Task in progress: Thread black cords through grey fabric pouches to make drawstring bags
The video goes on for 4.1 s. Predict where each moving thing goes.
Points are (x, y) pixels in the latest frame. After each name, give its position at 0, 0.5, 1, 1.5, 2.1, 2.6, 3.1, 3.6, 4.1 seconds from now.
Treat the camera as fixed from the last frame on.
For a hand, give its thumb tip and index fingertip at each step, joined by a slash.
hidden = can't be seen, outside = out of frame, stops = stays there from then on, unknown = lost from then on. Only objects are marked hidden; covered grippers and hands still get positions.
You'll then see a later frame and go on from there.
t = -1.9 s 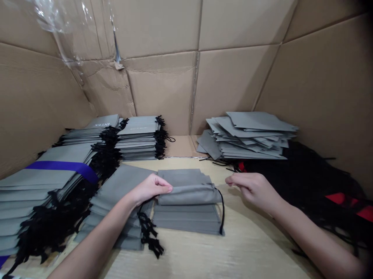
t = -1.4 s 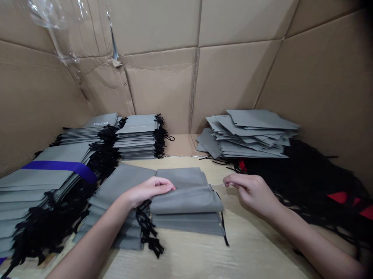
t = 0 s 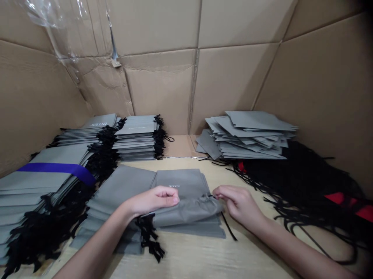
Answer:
grey fabric pouch: (188, 211) (193, 185) (193, 188) (192, 188) (196, 180) (193, 180) (190, 182) (190, 182) (189, 189)
black cord: (224, 219) (226, 200) (227, 196) (229, 198) (229, 196) (226, 194) (223, 192) (224, 198) (221, 203)
thin metal threading needle: (211, 195) (223, 180) (221, 182) (221, 182) (223, 177) (222, 181) (221, 185) (220, 183) (218, 192)
left hand: (181, 200)/(170, 205) (165, 177)/(166, 174) (168, 181)/(164, 185) (169, 181)/(167, 190) (170, 175)/(168, 171) (167, 173)/(162, 173) (163, 177)/(163, 176) (165, 170)/(163, 172) (160, 178)/(157, 179)
right hand: (227, 195)/(216, 199) (233, 182)/(223, 184) (236, 183)/(223, 185) (234, 183)/(223, 185) (234, 178)/(225, 181) (235, 184)/(223, 185) (237, 187)/(223, 187) (230, 185)/(221, 187) (228, 193)/(221, 196)

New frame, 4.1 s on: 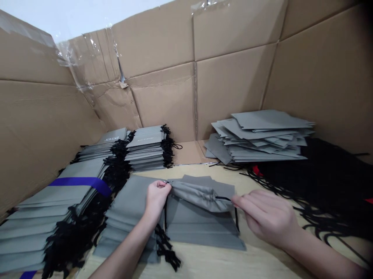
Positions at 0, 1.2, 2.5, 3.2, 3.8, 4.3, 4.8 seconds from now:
grey fabric pouch: (199, 197) (192, 187) (191, 186) (190, 186) (188, 185) (191, 181) (191, 182)
black cord: (235, 211) (230, 200) (229, 201) (227, 203) stops
thin metal threading needle: (230, 199) (229, 189) (228, 189) (224, 189) (224, 188) (226, 186) (226, 185)
left hand: (170, 187)/(167, 188) (166, 179)/(163, 182) (165, 176)/(165, 180) (165, 175)/(164, 176) (159, 172)/(160, 176) (156, 171)/(155, 173) (151, 169)/(155, 173)
right hand: (240, 200)/(233, 203) (247, 191)/(236, 192) (241, 190)/(236, 196) (232, 186)/(235, 199) (231, 186)/(236, 198) (232, 184)/(237, 196) (233, 184)/(239, 196)

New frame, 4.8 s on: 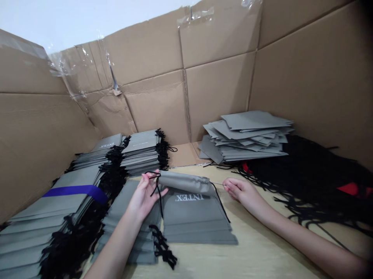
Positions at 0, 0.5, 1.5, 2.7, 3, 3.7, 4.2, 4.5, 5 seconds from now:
grey fabric pouch: (185, 183) (185, 185) (198, 193) (196, 193) (195, 195) (202, 193) (206, 189) (213, 181) (210, 185)
black cord: (220, 201) (222, 204) (237, 211) (238, 219) (240, 225) (249, 225) (250, 219) (254, 209) (169, 182)
thin metal threading needle: (218, 184) (217, 185) (222, 190) (225, 186) hidden hidden hidden hidden hidden
left hand: (146, 172)/(151, 176) (160, 178)/(157, 174) (173, 188)/(171, 186) (174, 185)/(169, 192) (174, 185)/(169, 192) (167, 180)/(173, 184) (170, 187)/(169, 192) (162, 182)/(160, 186) (139, 169)/(140, 175)
right hand: (224, 182)/(230, 193) (225, 184)/(229, 194) (235, 190)/(228, 197) (229, 189)/(231, 191) (219, 191)/(218, 191) (222, 184)/(225, 193) (224, 179)/(225, 187) (232, 171)/(230, 176) (227, 175)/(228, 184)

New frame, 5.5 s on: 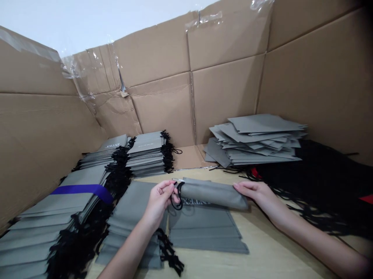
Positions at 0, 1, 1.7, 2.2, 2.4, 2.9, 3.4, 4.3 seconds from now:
grey fabric pouch: (211, 195) (205, 195) (206, 198) (206, 199) (206, 200) (205, 200) (209, 195) (209, 193)
black cord: (178, 195) (172, 193) (169, 196) (169, 199) (168, 198) (169, 197) (172, 193) (175, 187)
left hand: (176, 184)/(176, 184) (167, 184)/(165, 189) (164, 185)/(165, 189) (169, 183)/(163, 187) (171, 183)/(167, 177) (159, 177)/(160, 179) (154, 174)/(147, 170) (165, 181)/(174, 178)
right hand: (232, 184)/(235, 196) (231, 194)/(228, 195) (227, 191)/(233, 205) (227, 191)/(232, 204) (229, 193)/(231, 204) (226, 192)/(232, 204) (229, 187)/(230, 196) (230, 186)/(232, 198)

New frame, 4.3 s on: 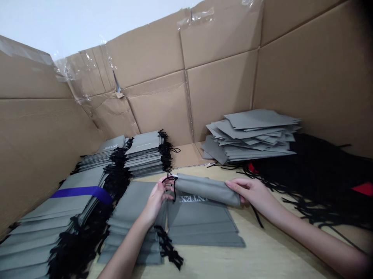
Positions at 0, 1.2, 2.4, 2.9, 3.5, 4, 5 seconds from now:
grey fabric pouch: (206, 190) (204, 193) (205, 195) (208, 192) (209, 192) (202, 197) (204, 202)
black cord: (173, 186) (172, 190) (171, 194) (171, 187) (174, 190) (172, 202) (241, 194)
left hand: (162, 180)/(172, 177) (163, 187)/(165, 182) (171, 184)/(169, 188) (172, 184)/(168, 191) (163, 180)/(160, 187) (170, 184)/(172, 182) (185, 204)/(178, 212)
right hand: (226, 182)/(229, 194) (226, 187)/(226, 192) (226, 187)/(225, 194) (228, 183)/(227, 191) (228, 179)/(235, 193) (226, 188)/(226, 196) (245, 177)/(243, 185)

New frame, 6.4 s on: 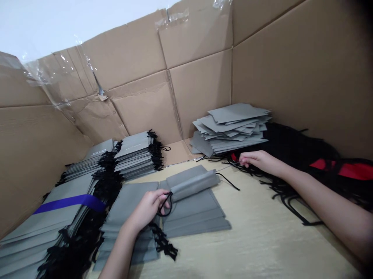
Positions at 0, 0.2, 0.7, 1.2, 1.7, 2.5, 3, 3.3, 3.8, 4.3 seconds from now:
grey fabric pouch: (192, 185) (198, 181) (193, 182) (192, 190) (186, 189) (182, 194) (171, 192) (184, 200) stops
black cord: (167, 205) (171, 196) (165, 200) (166, 212) (214, 181) (215, 187) (201, 181) (211, 185) stops
thin metal threading needle: (226, 167) (230, 164) (226, 166) (223, 168) (223, 163) (228, 168) (219, 165) (197, 172) stops
left hand: (168, 194)/(173, 198) (162, 192)/(167, 196) (160, 185)/(164, 181) (173, 192)/(173, 200) (170, 189)/(171, 198) (165, 192)/(159, 203) (157, 191)/(151, 202) (165, 196)/(159, 207) (170, 201)/(163, 212) (169, 199)/(161, 209)
right hand: (240, 159)/(244, 166) (240, 159)/(245, 166) (235, 162)/(240, 169) (232, 161)/(237, 168) (241, 154)/(245, 161) (250, 155)/(256, 161) (242, 159)/(243, 165) (217, 179)/(211, 174) (223, 178)/(220, 186) (219, 176)/(219, 183)

